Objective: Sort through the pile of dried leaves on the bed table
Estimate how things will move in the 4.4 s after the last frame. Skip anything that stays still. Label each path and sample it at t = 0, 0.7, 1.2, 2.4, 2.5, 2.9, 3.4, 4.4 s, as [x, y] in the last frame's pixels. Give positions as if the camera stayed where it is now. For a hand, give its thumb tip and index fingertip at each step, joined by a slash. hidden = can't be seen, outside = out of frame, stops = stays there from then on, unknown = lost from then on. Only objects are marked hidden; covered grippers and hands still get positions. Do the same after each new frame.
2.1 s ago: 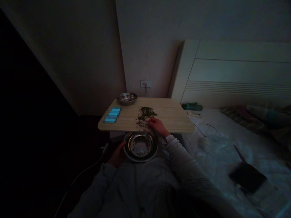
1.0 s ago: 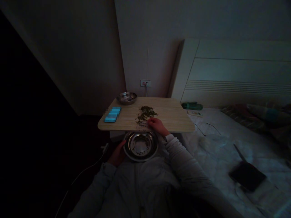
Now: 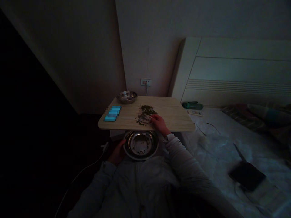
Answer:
left hand: [126, 141]/[129, 137] [127, 139]/[131, 136] [127, 140]/[132, 137] [130, 145]/[132, 136] stops

